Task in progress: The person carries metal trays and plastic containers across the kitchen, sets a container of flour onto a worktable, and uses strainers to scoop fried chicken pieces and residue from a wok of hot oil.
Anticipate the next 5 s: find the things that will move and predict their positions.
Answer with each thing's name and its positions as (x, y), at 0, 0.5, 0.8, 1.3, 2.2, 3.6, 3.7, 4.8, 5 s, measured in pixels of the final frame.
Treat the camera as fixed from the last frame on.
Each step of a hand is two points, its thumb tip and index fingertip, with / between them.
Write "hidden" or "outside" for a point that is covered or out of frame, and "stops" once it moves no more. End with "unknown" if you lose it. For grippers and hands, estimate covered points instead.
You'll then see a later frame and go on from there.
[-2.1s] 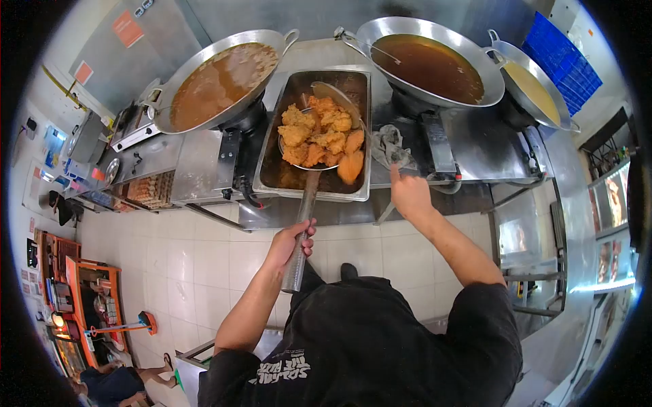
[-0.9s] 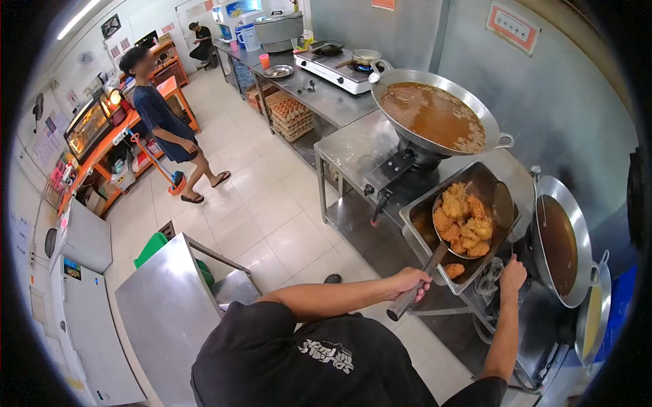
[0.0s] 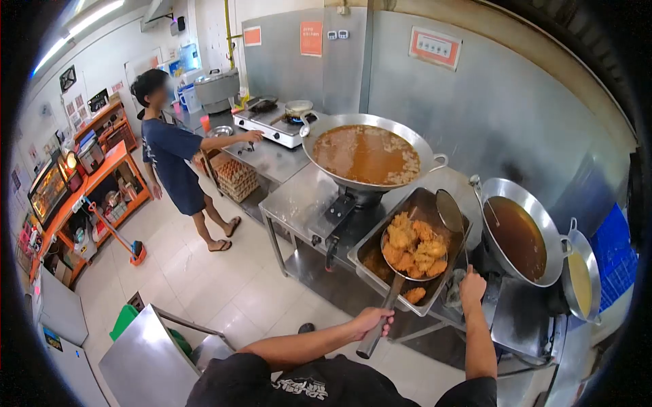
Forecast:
fine mesh skimmer with wire handle: (449, 212) (449, 208) (451, 211) (451, 213) (458, 198) (409, 92) (397, 104) (407, 112) (403, 120)
left hand: (394, 312)/(390, 320) (392, 311)/(389, 319) (390, 311)/(387, 319) (387, 312)/(386, 315) (354, 293)/(355, 305) (255, 277)/(251, 280) (252, 276)/(248, 278) (251, 254)/(248, 256) (253, 260)/(250, 258)
right hand: (469, 276)/(471, 270) (468, 274)/(469, 270) (467, 275)/(469, 271) (468, 279)/(470, 271) (469, 283)/(476, 269) (455, 160)/(459, 155) (446, 159)/(450, 156) (445, 143)/(443, 137) (445, 147)/(442, 138)

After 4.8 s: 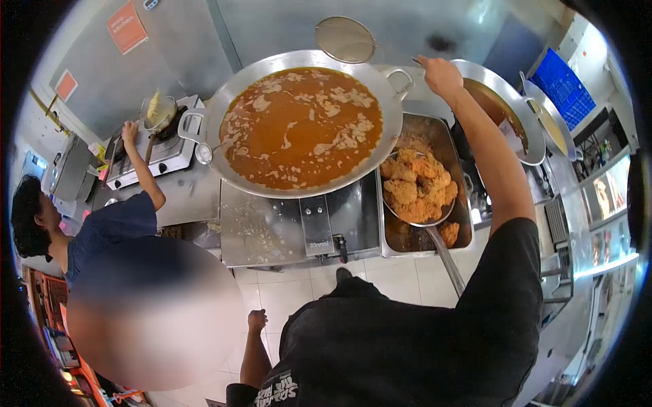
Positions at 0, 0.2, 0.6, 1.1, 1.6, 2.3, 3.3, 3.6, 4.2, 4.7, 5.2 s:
fine mesh skimmer with wire handle: (345, 40) (339, 51) (345, 77) (361, 114) (326, 140) (323, 96) (261, 112) (246, 134) (301, 122) (318, 156) (284, 183)
left hand: (266, 312)/(265, 316) (271, 312)/(265, 311) (269, 301)/(267, 303) (277, 311)/(277, 310) (284, 324)/(282, 326) (288, 347)/(288, 346) (290, 359)/(290, 362) (287, 353)/(287, 356) (288, 348)/(286, 352) (290, 347)/(288, 350) (294, 348)/(294, 352)
right hand: (430, 70)/(418, 60) (427, 72)/(414, 60) (432, 79)/(431, 78) (448, 121)/(448, 122) (417, 143)/(425, 149) (377, 114)/(379, 118) (324, 135)/(331, 141) (315, 147)/(323, 152) (393, 144)/(388, 137) (417, 178)/(413, 172) (368, 195)/(376, 202)

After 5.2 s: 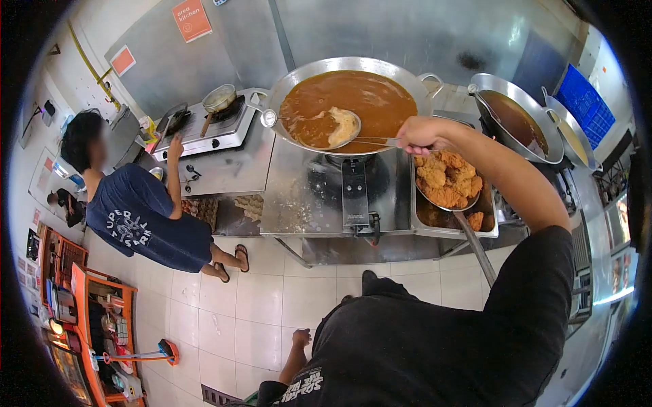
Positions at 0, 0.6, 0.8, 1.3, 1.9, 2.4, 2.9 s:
fine mesh skimmer with wire handle: (335, 129) (322, 107) (314, 104) (316, 90) (363, 36) (385, 33) (481, 97)
left hand: (312, 330)/(311, 335) (311, 341)/(311, 343) (311, 340)/(311, 343) (311, 337)/(311, 344) (309, 333)/(309, 333) (317, 324)/(319, 326) (416, 278)/(418, 279)
right hand: (401, 145)/(408, 150) (359, 118)/(360, 122) (343, 116)/(345, 120) (354, 106)/(358, 110) (429, 94)/(431, 102) (445, 106)/(446, 113) (503, 150)/(505, 155)

